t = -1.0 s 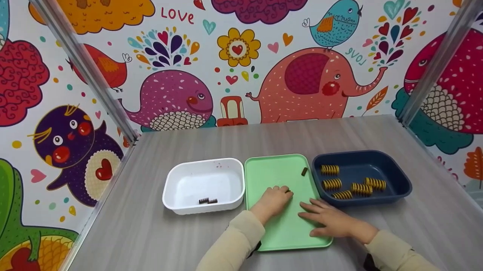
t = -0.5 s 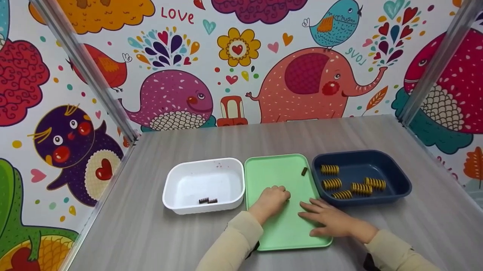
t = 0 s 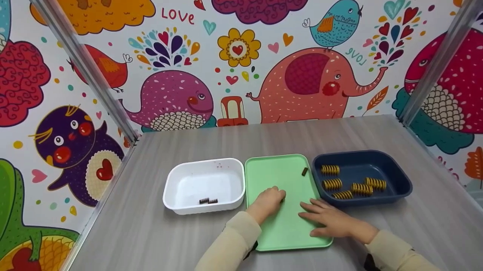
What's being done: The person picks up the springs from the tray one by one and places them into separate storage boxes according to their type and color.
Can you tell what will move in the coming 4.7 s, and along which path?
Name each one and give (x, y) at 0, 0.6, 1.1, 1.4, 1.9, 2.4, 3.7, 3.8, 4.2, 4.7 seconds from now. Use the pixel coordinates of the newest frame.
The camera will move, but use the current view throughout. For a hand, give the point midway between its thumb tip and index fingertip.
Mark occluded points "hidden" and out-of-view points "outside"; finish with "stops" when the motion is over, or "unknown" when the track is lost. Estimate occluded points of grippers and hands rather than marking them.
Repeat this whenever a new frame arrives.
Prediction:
small brown spring: (282, 200) hidden hidden hidden hidden hidden hidden hidden hidden (192, 179)
left hand: (280, 203) (276, 197) (262, 181) (248, 177) (231, 178) (212, 187) (203, 193) (206, 190) (224, 182) (242, 179)

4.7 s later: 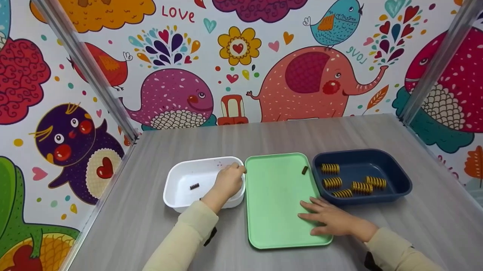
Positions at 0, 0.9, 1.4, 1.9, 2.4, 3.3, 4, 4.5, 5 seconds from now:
small brown spring: (304, 170) (304, 170) (304, 170) (304, 170) (304, 170) hidden hidden hidden (222, 169)
left hand: (242, 177) (291, 180) (296, 181) (303, 182) (306, 182) (296, 184) (276, 175) (244, 166) (221, 172)
right hand: (304, 226) (304, 227) (306, 235) (315, 252) stops

